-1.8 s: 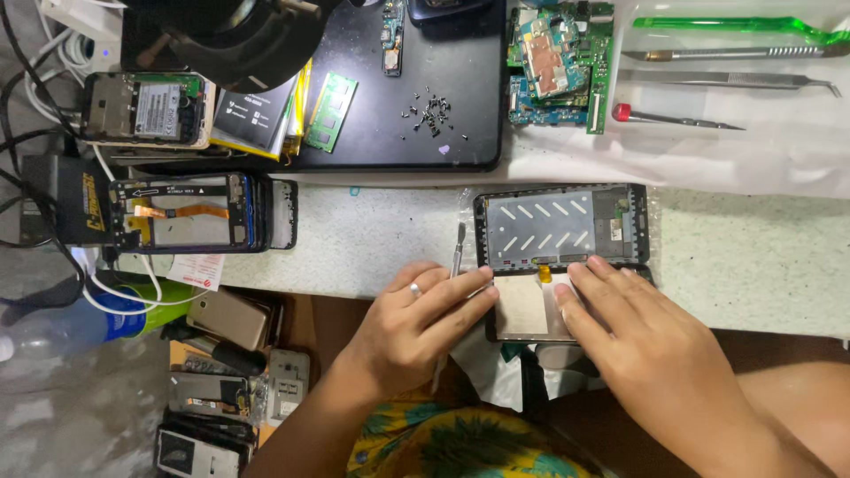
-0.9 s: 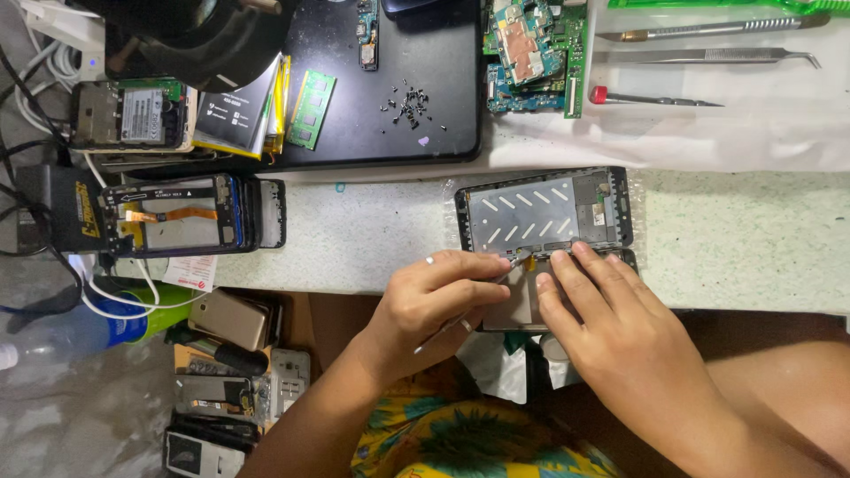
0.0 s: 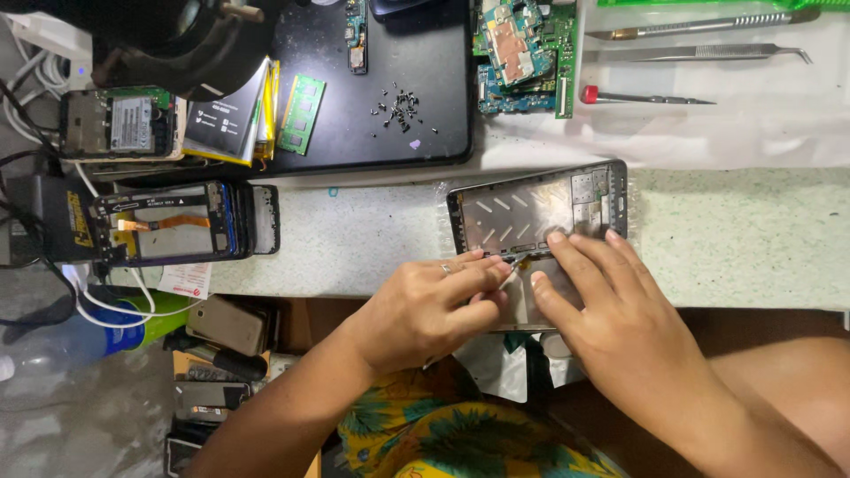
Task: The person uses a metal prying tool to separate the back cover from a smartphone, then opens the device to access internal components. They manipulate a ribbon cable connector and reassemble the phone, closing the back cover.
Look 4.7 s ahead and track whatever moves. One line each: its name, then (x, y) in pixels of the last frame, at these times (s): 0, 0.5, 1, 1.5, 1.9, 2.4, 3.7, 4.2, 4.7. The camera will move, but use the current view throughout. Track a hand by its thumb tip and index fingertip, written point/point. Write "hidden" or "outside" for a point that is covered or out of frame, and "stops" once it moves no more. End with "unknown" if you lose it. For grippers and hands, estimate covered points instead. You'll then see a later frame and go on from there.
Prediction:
slim metal prying tool: (474, 312) (471, 313) (474, 304) (460, 290) (436, 278) (512, 216) (419, 254) (406, 255) (421, 253)
black phone body with striped metal plate: (538, 211) (538, 213) (540, 214) (539, 211) (541, 206) (540, 205) (551, 204) (560, 207) (560, 207)
left hand: (487, 311)/(486, 304) (490, 338)/(486, 324) (492, 339)/(492, 316) (486, 288)/(475, 284) (477, 273)/(477, 269) (510, 275)/(516, 259) (453, 231)/(447, 224) (441, 238)/(440, 223) (455, 243)/(455, 217)

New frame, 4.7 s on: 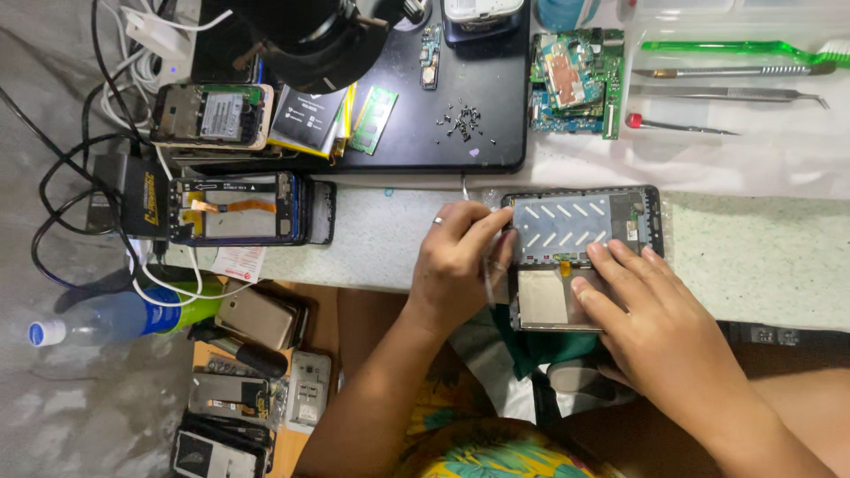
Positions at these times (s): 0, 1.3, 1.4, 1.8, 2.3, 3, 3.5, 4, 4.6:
slim metal prying tool: (478, 243) (406, 226) (415, 226) (419, 238) hidden hidden hidden (716, 94) (716, 94)
curved metal tweezers: (728, 93) (728, 93) (728, 93) (728, 93) (728, 93) hidden hidden (672, 127) hidden
left hand: (503, 240)/(509, 214) (414, 219)/(424, 196) (419, 220)/(429, 197) (439, 223)/(438, 211) (622, 196)/(620, 178) (786, 82)/(779, 83) (805, 63)/(812, 49) (653, 161)/(689, 111) (537, 270)/(553, 254)
right hand: (604, 324)/(585, 284) (609, 304)/(605, 283) (611, 308)/(602, 284) (613, 320)/(600, 284) (614, 324)/(602, 284) (614, 324)/(606, 292) (616, 329)/(603, 291) (616, 332)/(604, 291) (617, 325)/(603, 286)

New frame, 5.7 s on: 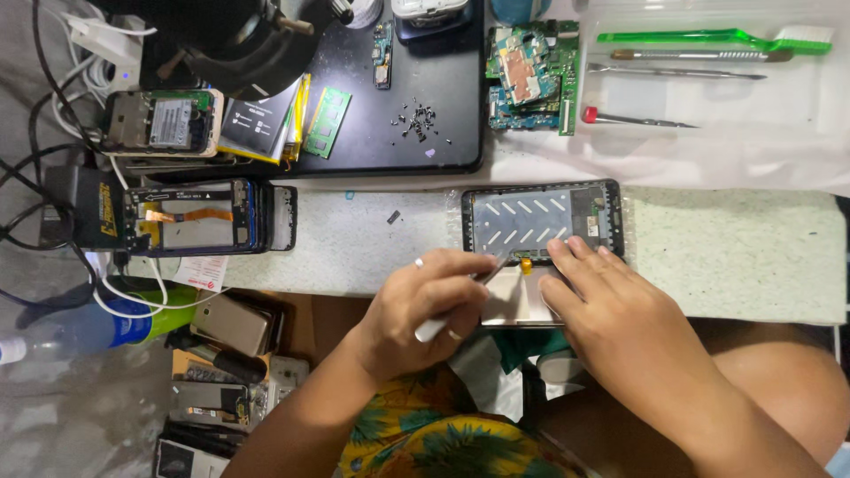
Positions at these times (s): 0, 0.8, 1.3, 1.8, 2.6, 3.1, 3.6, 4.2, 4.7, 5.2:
curved metal tweezers: (464, 300) (467, 295) (464, 284) (470, 300) (483, 303) (460, 288) (484, 310) (462, 270) (422, 261) (404, 240)
phone display panel with ribbon cable: (547, 296) (540, 297) (541, 304) (542, 302) (541, 301) (542, 300) (545, 300) (544, 302) (547, 298) (688, 180)
left hand: (477, 305)/(477, 285) (489, 318)/(478, 289) (480, 305)/(478, 278) (493, 322)/(483, 296) (480, 329)/(487, 307) (471, 305)/(479, 290) (484, 322)/(482, 310) (481, 282)/(483, 263) (455, 272)/(442, 260) (418, 243)/(398, 231)
right hand: (569, 309)/(557, 281) (559, 318)/(546, 278) (568, 325)/(549, 287) (564, 323)/(547, 284) (562, 321)/(546, 285) (567, 326)/(547, 287) (567, 327)/(547, 283) (565, 332)/(543, 289) (571, 325)/(547, 278) (653, 241)/(654, 214)

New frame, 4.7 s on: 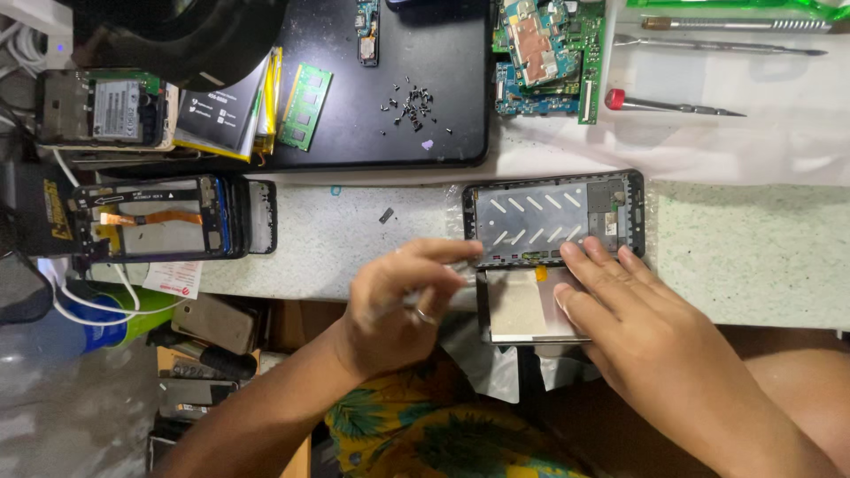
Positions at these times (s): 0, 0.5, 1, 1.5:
curved metal tweezers: (422, 285) (401, 249) (457, 255) (532, 222)
phone display panel with ribbon cable: (564, 305) (745, 172) (713, 152) (798, 114)
left hand: (461, 285)/(446, 274) (418, 251)/(392, 239) (470, 265)/(460, 259) (559, 235)/(510, 206)
right hand: (592, 334)/(566, 284) (695, 244)/(698, 211) (731, 178)/(713, 147) (790, 146)/(779, 118)

